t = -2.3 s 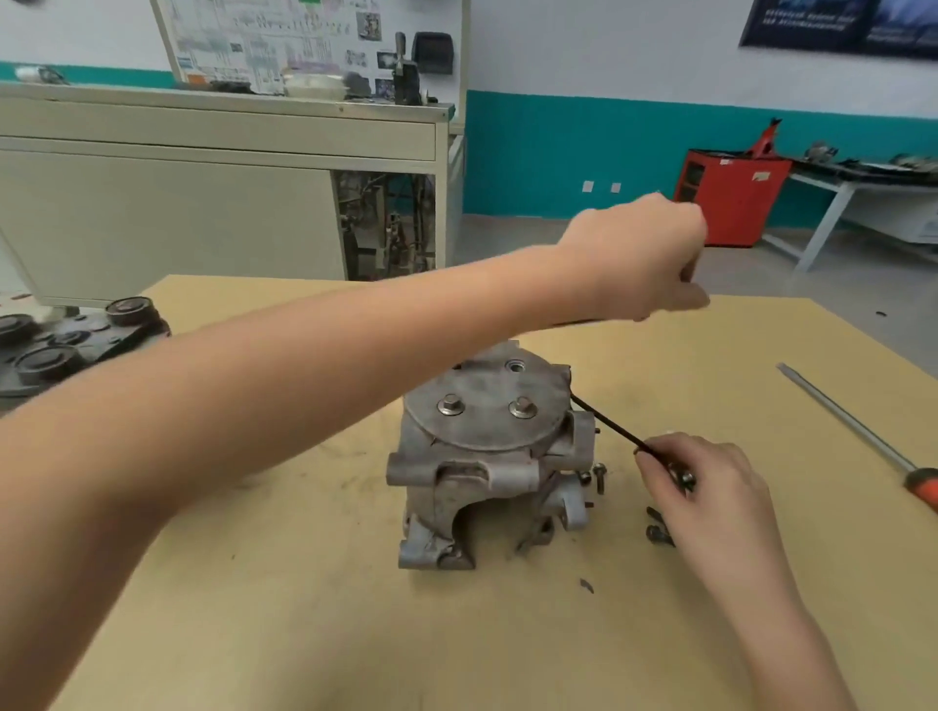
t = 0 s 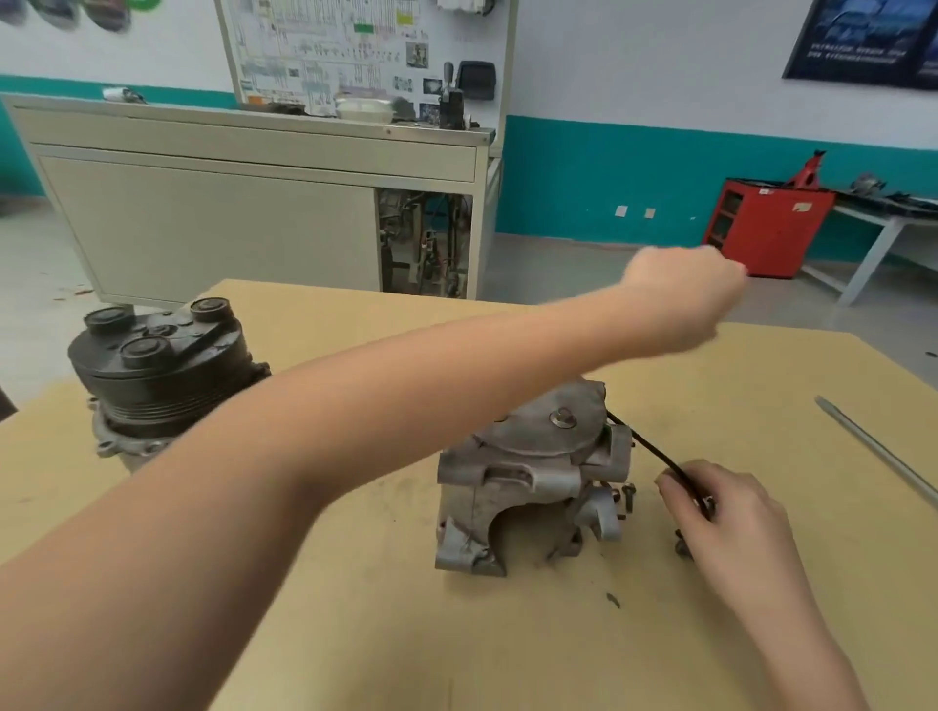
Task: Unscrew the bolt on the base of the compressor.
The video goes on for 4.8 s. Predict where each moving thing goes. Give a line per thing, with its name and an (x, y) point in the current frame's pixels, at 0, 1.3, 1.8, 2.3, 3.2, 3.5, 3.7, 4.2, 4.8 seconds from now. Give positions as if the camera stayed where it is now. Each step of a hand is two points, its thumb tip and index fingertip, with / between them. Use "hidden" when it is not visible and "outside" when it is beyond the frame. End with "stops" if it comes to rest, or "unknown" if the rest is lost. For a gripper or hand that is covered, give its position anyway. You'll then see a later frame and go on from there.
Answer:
silver offset ring wrench: hidden (516, 316) (395, 390) hidden hidden hidden (503, 296) (423, 305) (448, 262)
steel hex bolt: hidden (496, 364) (490, 366) hidden hidden hidden (496, 366) (495, 363) (557, 315)
right hand: (660, 479)/(657, 492) (648, 488)/(654, 504) (640, 496)/(651, 511) (633, 496)/(636, 510) (634, 491)/(639, 518) (629, 497)/(630, 511) (629, 493)/(627, 499) (475, 374)/(483, 349) (543, 305)/(534, 275)

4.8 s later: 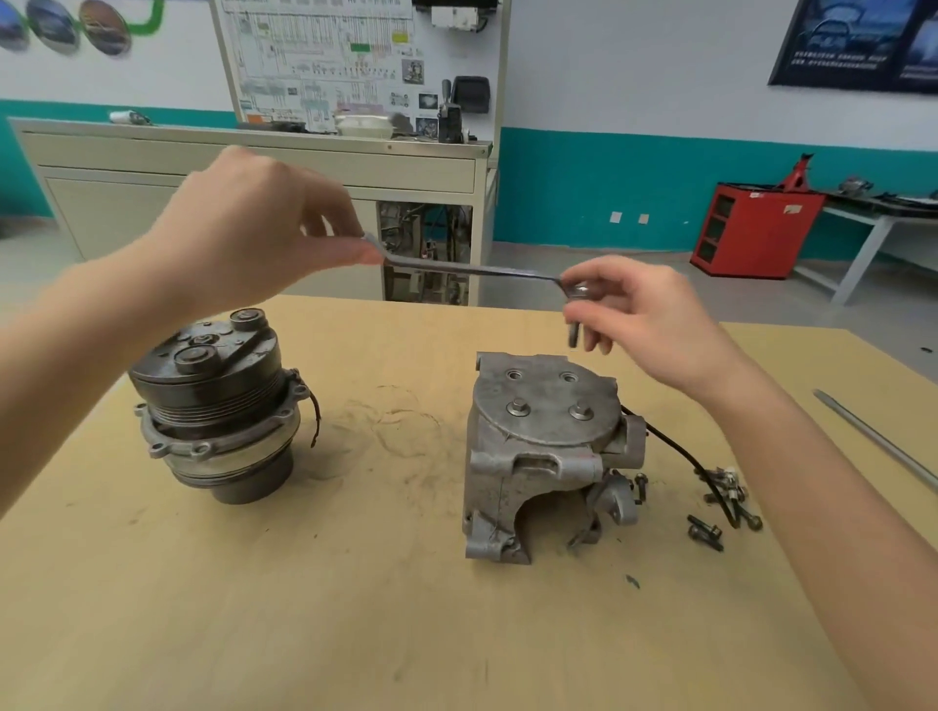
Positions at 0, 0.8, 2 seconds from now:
silver offset ring wrench: (476, 270) (559, 291) (478, 370)
steel hex bolt: (576, 315) (668, 481) (667, 475)
left hand: (392, 240)/(362, 246) (469, 271)/(445, 269) (393, 358)/(371, 362)
right hand: (561, 307)/(552, 280) (645, 455)/(664, 459) (589, 394)/(576, 378)

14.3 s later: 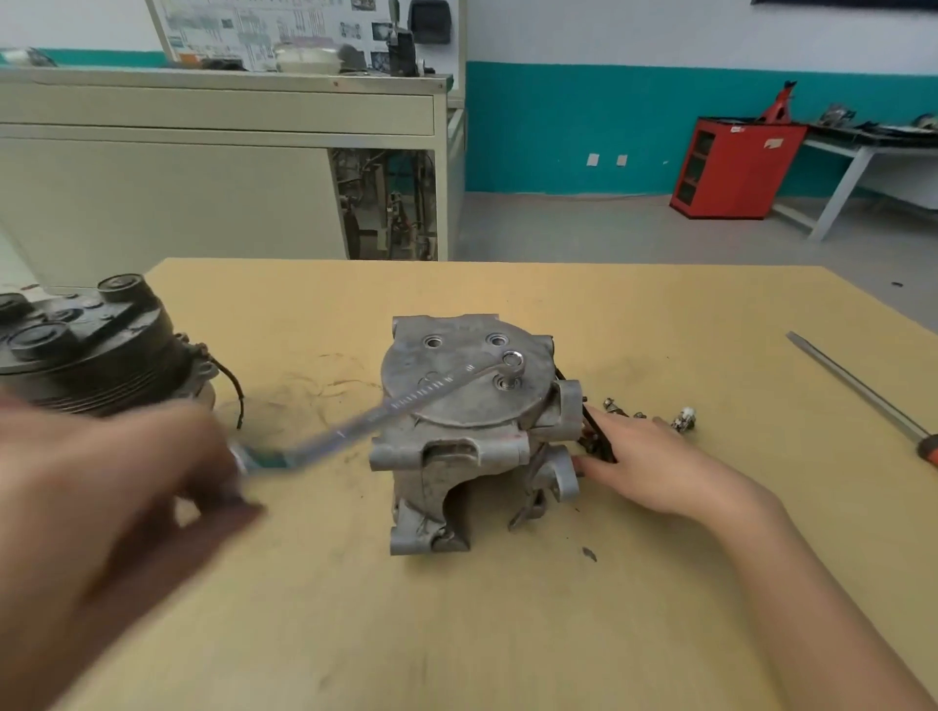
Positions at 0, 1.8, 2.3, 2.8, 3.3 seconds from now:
silver offset ring wrench: hidden hidden (453, 297) (429, 286) (437, 304)
right hand: (559, 450)/(553, 395) (628, 397)/(640, 388) (649, 387)/(650, 397) (400, 369)/(395, 332) (447, 380)/(442, 374)

